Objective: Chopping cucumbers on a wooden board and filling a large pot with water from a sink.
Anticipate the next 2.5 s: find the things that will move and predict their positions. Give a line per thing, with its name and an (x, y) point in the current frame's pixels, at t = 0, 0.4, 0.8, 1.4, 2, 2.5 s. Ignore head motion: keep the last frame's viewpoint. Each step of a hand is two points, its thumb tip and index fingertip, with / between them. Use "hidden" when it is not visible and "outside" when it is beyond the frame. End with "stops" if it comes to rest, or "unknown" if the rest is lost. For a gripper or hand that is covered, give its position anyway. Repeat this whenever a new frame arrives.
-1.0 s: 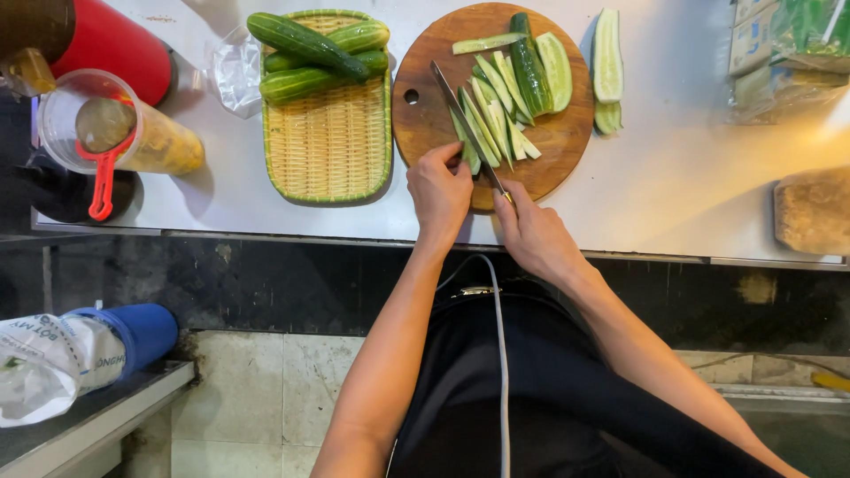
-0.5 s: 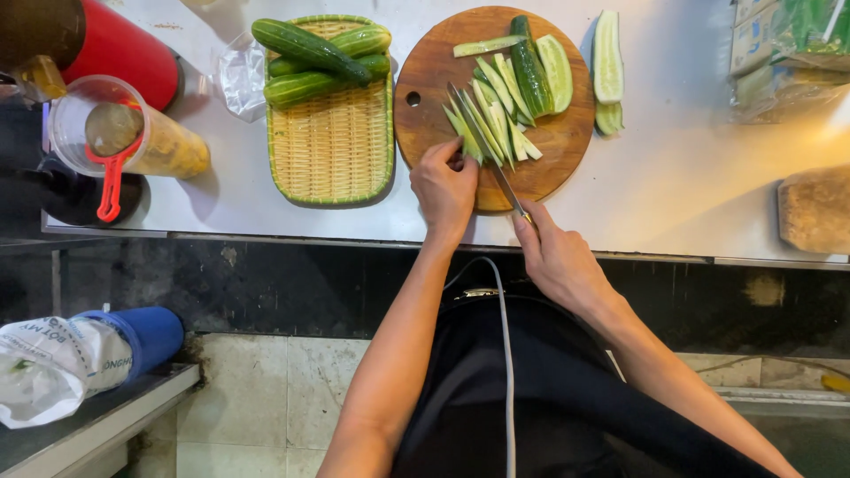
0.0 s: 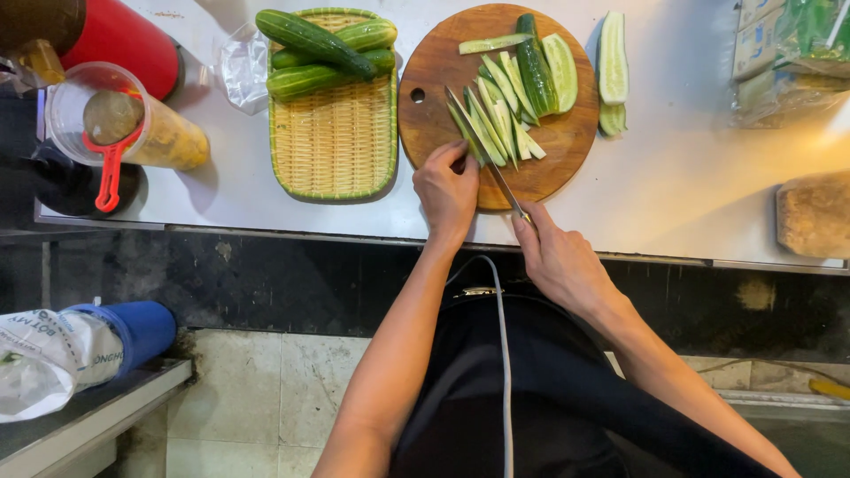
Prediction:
kitchen knife: (489, 157) (470, 136) (487, 154) (480, 145) (474, 145) (525, 128)
long cucumber slice: (467, 135) (464, 138) (459, 123) (459, 126) (463, 129) (485, 115)
left hand: (470, 155)/(467, 141) (470, 154)/(466, 145) (463, 143)/(462, 137) (464, 148)/(464, 140) (465, 152)/(465, 144) (483, 134)/(476, 118)
right hand: (516, 223)/(512, 208) (501, 199)/(495, 185) (516, 216)/(510, 202) (509, 212)/(506, 197) (504, 212)/(500, 197) (554, 210)/(549, 192)

